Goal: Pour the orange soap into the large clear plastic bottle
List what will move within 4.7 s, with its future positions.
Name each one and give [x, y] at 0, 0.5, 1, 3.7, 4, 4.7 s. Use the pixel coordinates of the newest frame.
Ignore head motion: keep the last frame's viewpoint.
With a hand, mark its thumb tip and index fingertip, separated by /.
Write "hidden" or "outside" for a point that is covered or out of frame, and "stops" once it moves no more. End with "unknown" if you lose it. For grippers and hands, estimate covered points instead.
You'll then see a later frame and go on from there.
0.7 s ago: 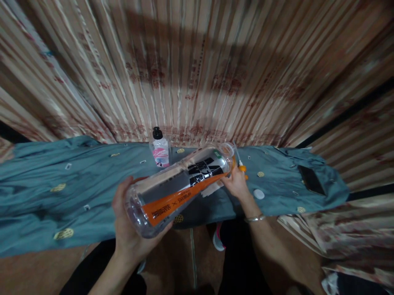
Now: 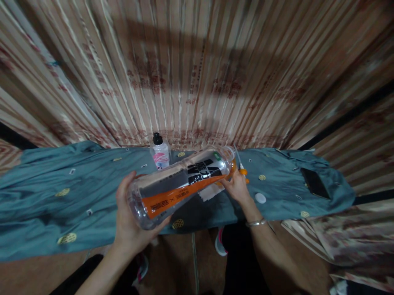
right hand: [215, 173]/[222, 162] [216, 174]/[223, 163] [223, 172]/[224, 162] [224, 171]/[224, 162] stops

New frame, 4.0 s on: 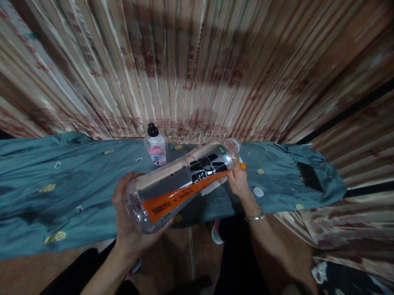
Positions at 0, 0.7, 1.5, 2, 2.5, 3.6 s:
left hand: [165, 210]/[129, 177] [174, 204]/[138, 171] [176, 203]/[138, 171] [176, 204]/[135, 170] [176, 203]/[140, 169] [175, 206]/[133, 169]

